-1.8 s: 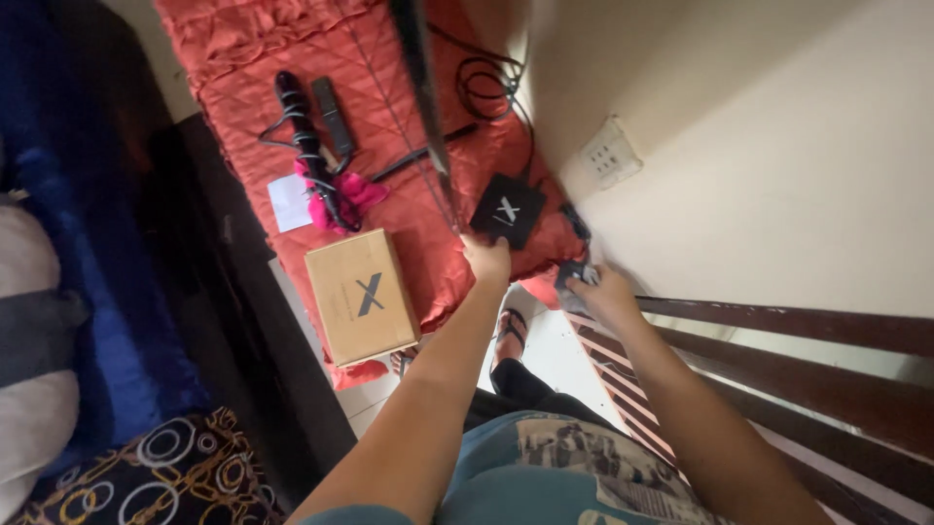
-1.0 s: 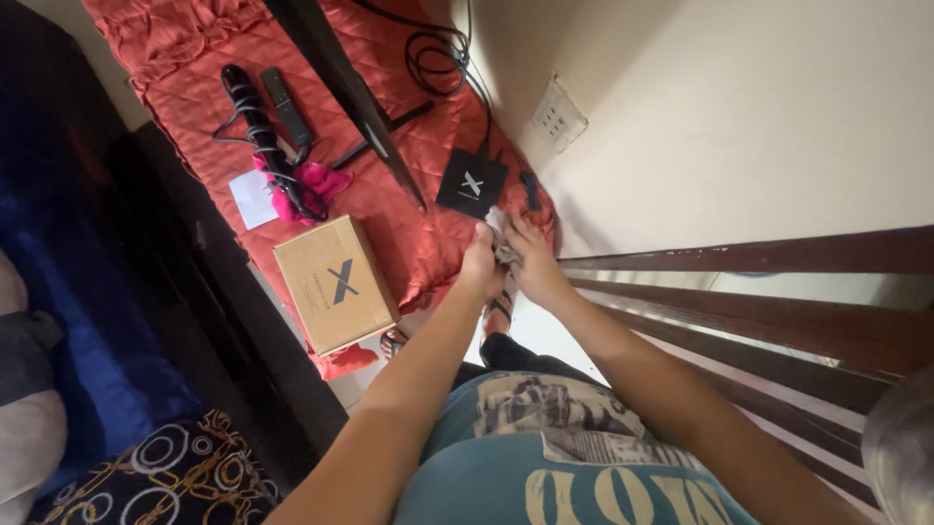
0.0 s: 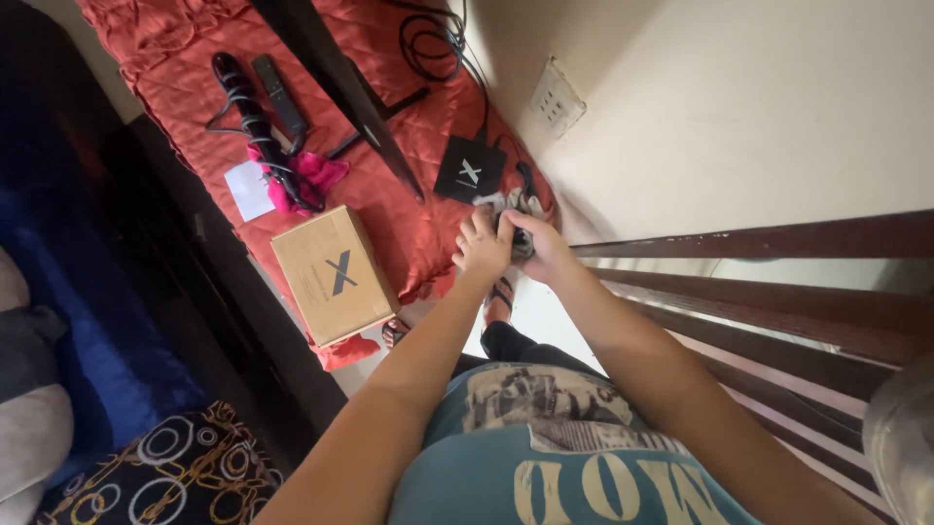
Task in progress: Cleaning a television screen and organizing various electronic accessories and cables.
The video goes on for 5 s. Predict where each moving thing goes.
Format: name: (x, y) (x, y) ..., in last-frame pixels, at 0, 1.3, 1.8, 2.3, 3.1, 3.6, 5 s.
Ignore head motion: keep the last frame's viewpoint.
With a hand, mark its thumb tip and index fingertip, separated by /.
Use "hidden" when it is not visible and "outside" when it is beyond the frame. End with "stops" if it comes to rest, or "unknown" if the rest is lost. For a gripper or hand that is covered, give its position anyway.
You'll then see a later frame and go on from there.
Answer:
black set-top box with X logo: (470, 171) (470, 171) (451, 173) (468, 162) (450, 174) (454, 178) (479, 146)
brown cardboard box with X logo: (334, 274) (334, 274) (334, 274) (334, 274) (334, 274) (334, 274) (450, 213)
grey cleaning cloth: (514, 213) (526, 203) (494, 196) (509, 169) (500, 203) (500, 216) (541, 203)
black power adapter: (521, 241) (489, 244) (483, 242) (463, 218) (481, 222) (477, 232) (498, 211)
left hand: (510, 221)/(489, 212) (496, 233)/(500, 230) (492, 253)/(467, 223) (472, 221)/(463, 206) (465, 196)/(449, 205) (464, 206)/(468, 215) (458, 216)/(444, 222)
right hand: (519, 212)/(508, 210) (532, 171)/(518, 181) (472, 185)/(483, 203) (477, 175)/(497, 175) (490, 190)/(491, 184) (481, 188)/(489, 190) (527, 150)/(512, 158)

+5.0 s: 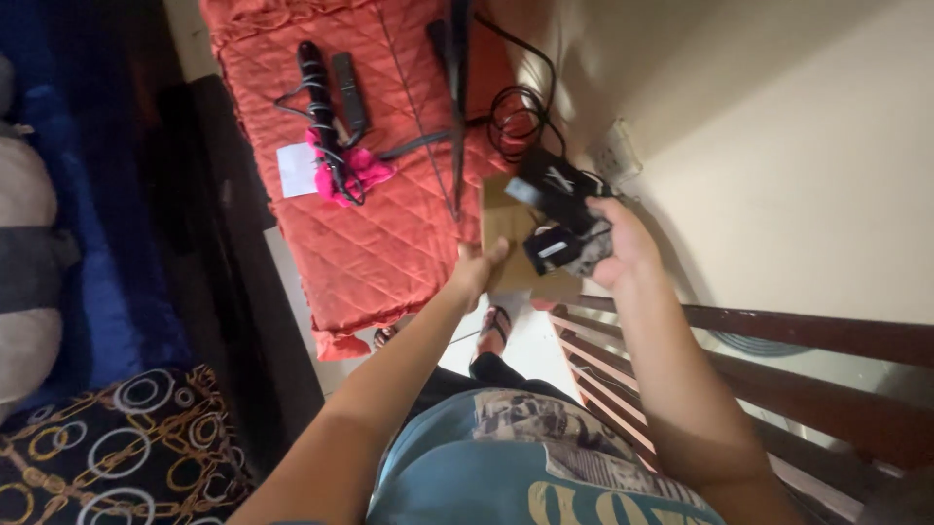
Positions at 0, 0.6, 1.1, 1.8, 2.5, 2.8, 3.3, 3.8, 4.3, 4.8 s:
black set-top box with X logo: (555, 187) (534, 195) (526, 190) (530, 188) (532, 205) (537, 203) (525, 207) (531, 193) (539, 190) (540, 190)
brown cardboard box with X logo: (518, 241) (565, 158) (595, 173) stops
grey cleaning cloth: (593, 251) (555, 243) (578, 249) (570, 177) (498, 303) (495, 295) (619, 272) (568, 211) (557, 197) (562, 196)
black power adapter: (552, 249) (518, 251) (556, 219) hidden hidden hidden hidden hidden hidden hidden
left hand: (506, 245)/(488, 247) (490, 219)/(506, 213) (528, 203)/(480, 207) (513, 207)/(488, 217) (508, 220)/(498, 217) (511, 215)/(501, 208) (499, 220)/(490, 203) (518, 222)/(499, 224) (528, 214)/(507, 213) (515, 216)/(507, 211)
right hand: (592, 200)/(574, 204) (551, 213)/(551, 214) (556, 238)/(560, 240) (555, 188)/(564, 184) (489, 274)/(496, 277) (510, 259)/(504, 266) (608, 263)/(616, 262) (554, 211)/(579, 200) (549, 214)/(564, 184) (547, 194)/(568, 187)

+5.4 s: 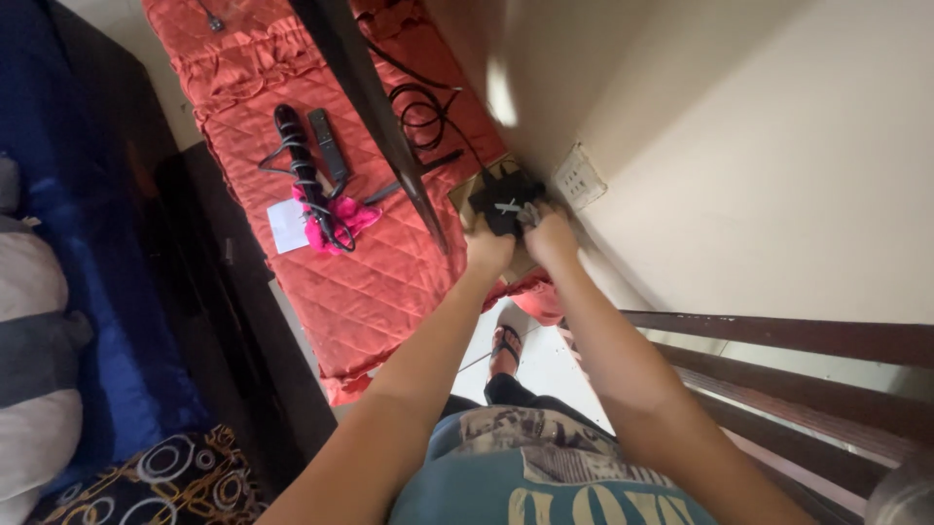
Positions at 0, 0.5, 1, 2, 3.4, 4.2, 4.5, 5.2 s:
grey cleaning cloth: (528, 216) (538, 233) (548, 247) (388, 344) outside (364, 407) outside (423, 311)
left hand: (506, 236)/(476, 208) (494, 234)/(481, 223) (504, 227)/(452, 197) (245, 334)/(256, 314) unknown
right hand: (528, 222)/(536, 196) (532, 237)/(552, 210) (540, 241)/(562, 226) (498, 298)/(475, 286) outside (138, 216)/(16, 75) unknown

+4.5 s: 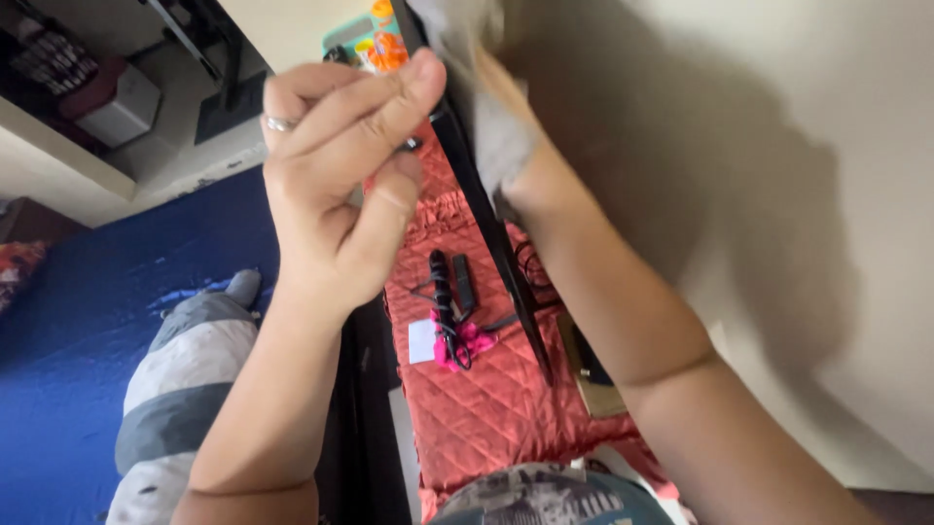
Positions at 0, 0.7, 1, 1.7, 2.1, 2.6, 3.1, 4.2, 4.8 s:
grey cleaning cloth: (482, 95) (546, 360) (547, 311) (543, 331) (483, 124) (435, 38) (477, 119) (434, 14) (429, 26)
left hand: (407, 165)/(434, 70) (400, 149)/(426, 69) (399, 139)/(433, 64) (388, 171)/(426, 79) (401, 204)/(446, 104) (395, 209)/(443, 131) (394, 233)/(438, 145) (412, 193)/(435, 163) (407, 179)/(424, 145)
right hand: (438, 64)/(418, 36) (539, 297)/(522, 289) (536, 275)/(519, 268) (500, 357)/(519, 264) (430, 77)/(418, 47) outside/(387, 3) outside (430, 92)/(407, 65) outside

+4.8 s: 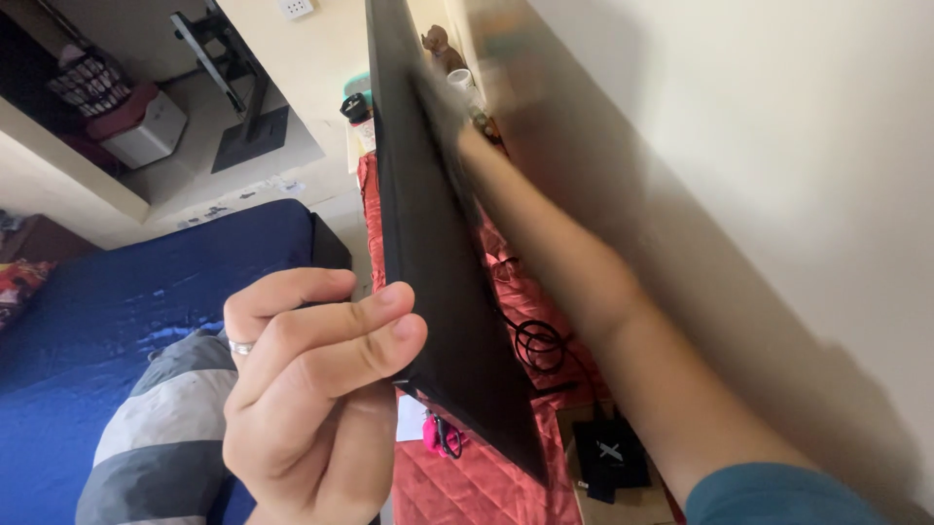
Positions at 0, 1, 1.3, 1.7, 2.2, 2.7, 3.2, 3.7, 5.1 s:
grey cleaning cloth: (441, 99) (486, 224) (441, 106) (526, 291) (541, 325) (567, 387) (535, 284) (542, 339) (553, 332)
left hand: (392, 350)/(411, 327) (392, 365)/(386, 367) (393, 366)/(396, 357) (398, 357)/(421, 342) (397, 388)/(419, 348) (396, 385)/(420, 346) (367, 401)/(393, 367) (389, 390)/(414, 358) (408, 417)/(424, 392)
right hand: (438, 60)/(405, 9) (496, 118)/(484, 93) (469, 97)/(448, 71) (500, 234)/(463, 220) (544, 314)/(513, 309) (564, 353)/(531, 353) (534, 317)/(507, 328) (528, 329)/(521, 347) (535, 311)/(516, 298)

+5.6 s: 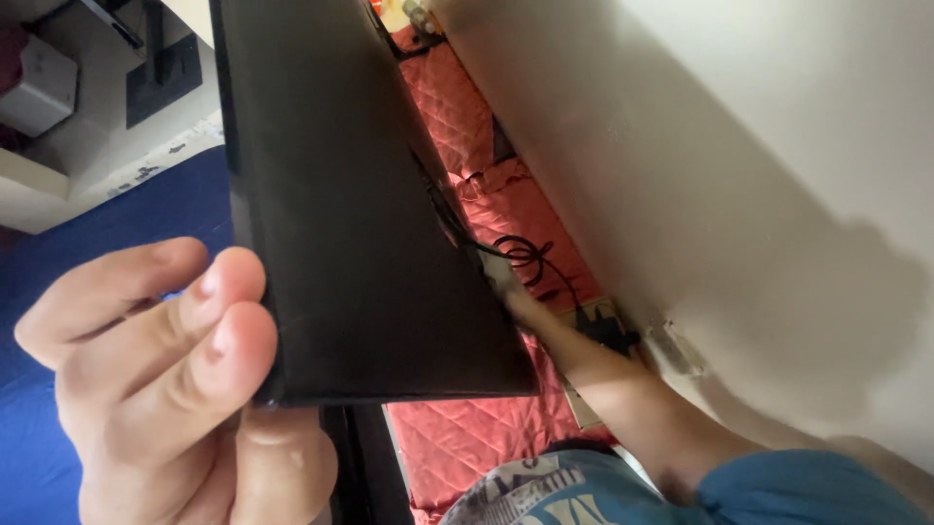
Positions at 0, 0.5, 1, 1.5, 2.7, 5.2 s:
grey cleaning cloth: (499, 273) (501, 276) (548, 329) (531, 289) (522, 285) (437, 169)
right hand: (503, 310)/(481, 288) (469, 289)/(454, 270) (515, 335)/(505, 315) (513, 332)/(507, 316) (532, 299)/(534, 293) (426, 128)/(409, 127)

